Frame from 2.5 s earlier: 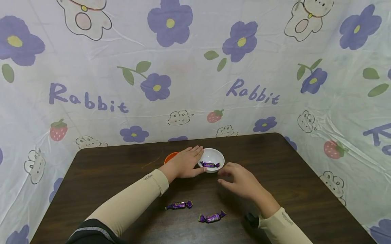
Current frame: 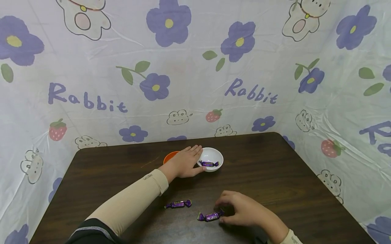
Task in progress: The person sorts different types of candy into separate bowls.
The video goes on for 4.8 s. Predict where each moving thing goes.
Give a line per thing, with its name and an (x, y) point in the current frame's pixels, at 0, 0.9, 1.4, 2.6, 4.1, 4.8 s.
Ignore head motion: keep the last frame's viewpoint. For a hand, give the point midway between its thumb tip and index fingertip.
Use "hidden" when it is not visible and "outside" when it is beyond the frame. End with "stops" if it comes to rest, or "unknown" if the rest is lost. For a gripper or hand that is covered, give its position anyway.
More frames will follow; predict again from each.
purple wrapped candy: (211, 217) (211, 217) (209, 216) (206, 212) (222, 171) (216, 162)
right hand: (217, 205) (213, 206) (212, 208) (209, 205) (219, 168) (216, 160)

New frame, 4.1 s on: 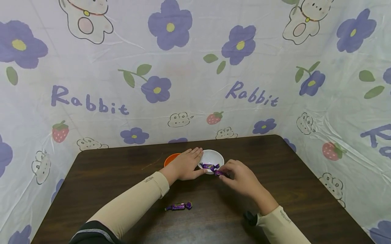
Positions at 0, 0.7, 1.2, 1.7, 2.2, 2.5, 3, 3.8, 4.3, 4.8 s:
purple wrapped candy: (222, 174) (217, 164) (210, 164) stops
right hand: (220, 170) (217, 162) (215, 163) (214, 170) (204, 182) (198, 190) (189, 198) (184, 200) stops

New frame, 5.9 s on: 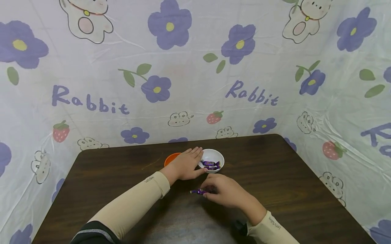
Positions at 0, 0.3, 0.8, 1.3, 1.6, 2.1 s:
purple wrapped candy: (201, 192) (212, 177) (215, 163) (215, 160) (213, 166) (213, 165)
right hand: (205, 186) (214, 174) (219, 162) (217, 158) (216, 157) (218, 159)

